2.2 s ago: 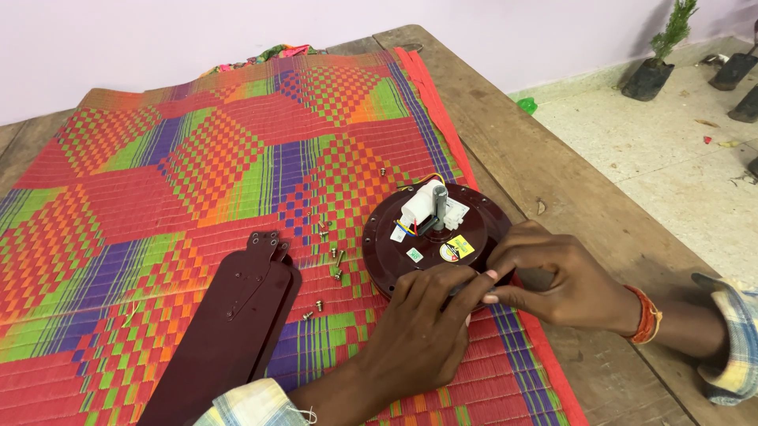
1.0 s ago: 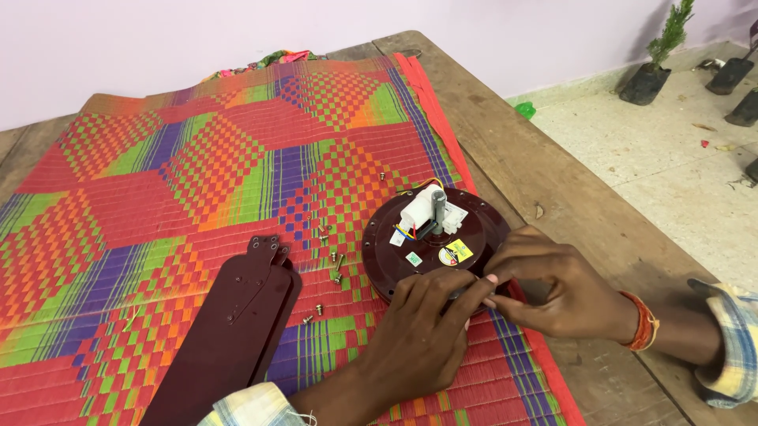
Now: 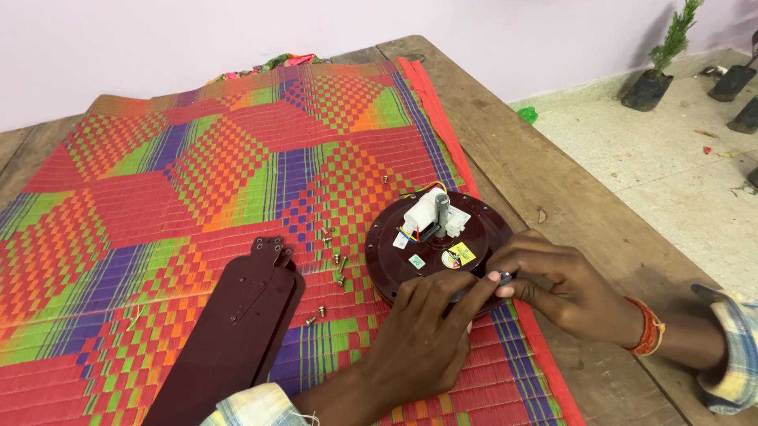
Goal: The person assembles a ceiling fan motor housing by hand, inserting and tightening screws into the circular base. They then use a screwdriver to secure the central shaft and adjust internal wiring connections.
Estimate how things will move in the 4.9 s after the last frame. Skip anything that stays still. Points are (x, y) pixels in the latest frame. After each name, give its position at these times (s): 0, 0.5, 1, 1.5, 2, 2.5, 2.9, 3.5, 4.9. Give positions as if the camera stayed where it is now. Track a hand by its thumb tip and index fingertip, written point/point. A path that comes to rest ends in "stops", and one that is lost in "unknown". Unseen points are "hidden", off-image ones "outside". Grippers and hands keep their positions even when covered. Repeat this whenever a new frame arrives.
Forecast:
small blue-tipped screwdriver: (502, 279) (503, 274) (499, 275) (496, 268) (487, 288) hidden hidden hidden hidden
left hand: (463, 327)/(488, 276) (465, 324)/(482, 268) (473, 326)/(480, 265) (465, 328)/(487, 255) (472, 326)/(488, 270) (472, 334)/(493, 273) (479, 331)/(496, 277) (480, 335)/(498, 273) (480, 335)/(493, 271)
right hand: (502, 290)/(491, 281) (504, 289)/(490, 278) (500, 289)/(490, 280) (496, 285)/(488, 272) (488, 307)/(487, 287) (489, 298)/(490, 282) (489, 306)/(494, 287) (498, 296)/(490, 286) (497, 303)/(488, 283)

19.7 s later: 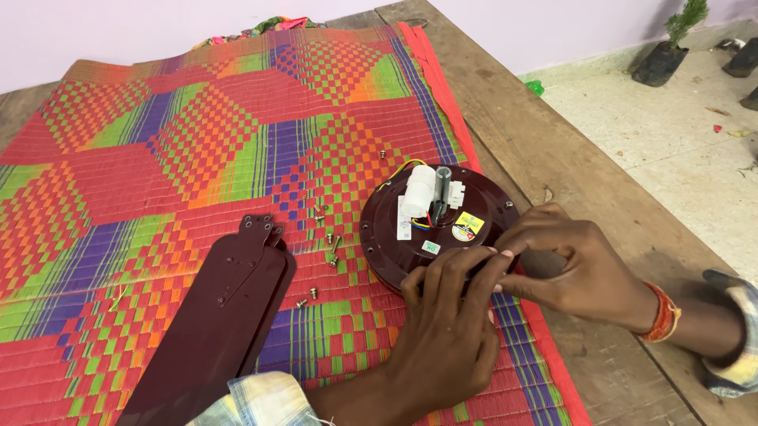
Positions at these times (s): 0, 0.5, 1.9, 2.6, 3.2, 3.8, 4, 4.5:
small blue-tipped screwdriver: hidden hidden (506, 280) (514, 253) (515, 252) (469, 295) (423, 320) (367, 342)
left hand: (486, 321)/(500, 252) (487, 321)/(500, 252) (492, 308)/(505, 268) (478, 304)/(499, 253) (483, 304)/(491, 246) (435, 355)/(440, 279) (402, 362)/(395, 282) (367, 363)/(339, 290)
right hand: (500, 289)/(500, 263) (500, 288)/(499, 263) (512, 281)/(496, 263) (513, 269)/(500, 252) (514, 268)/(507, 257) (475, 309)/(468, 285) (431, 328)/(422, 304) (380, 347)/(372, 319)

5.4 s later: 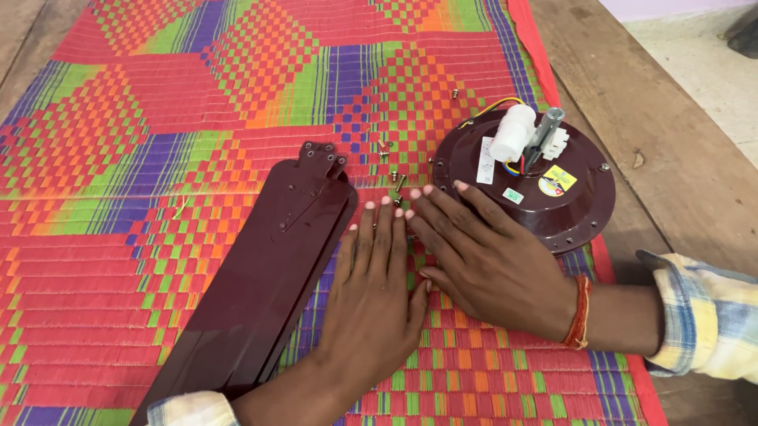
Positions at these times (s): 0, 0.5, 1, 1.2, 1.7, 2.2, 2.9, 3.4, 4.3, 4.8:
round maroon fan motor housing: (522, 181) (522, 181) (522, 181) (522, 181) (521, 185) (526, 183) (528, 181) (528, 181) (547, 181) (549, 179)
small blue-tipped screwdriver: hidden hidden (421, 232) (421, 232) (428, 230) (434, 228) (509, 281) (630, 184) (594, 163) (604, 162)
left hand: (422, 282)/(393, 215) (469, 294)/(446, 212) (528, 280)/(514, 199) (518, 275)/(504, 197) (458, 264)/(459, 200) (423, 246)/(425, 214) (464, 274)/(491, 263) (526, 178)/(580, 138) (547, 155)/(580, 127) (515, 146)/(573, 108)
right hand: (422, 277)/(414, 209) (474, 284)/(470, 204) (535, 265)/(560, 180) (528, 269)/(556, 186) (505, 303)/(518, 228) (490, 303)/(488, 235) (529, 303)/(531, 252) (634, 152)/(598, 166) (601, 161)/(579, 177) (605, 166)/(578, 173)

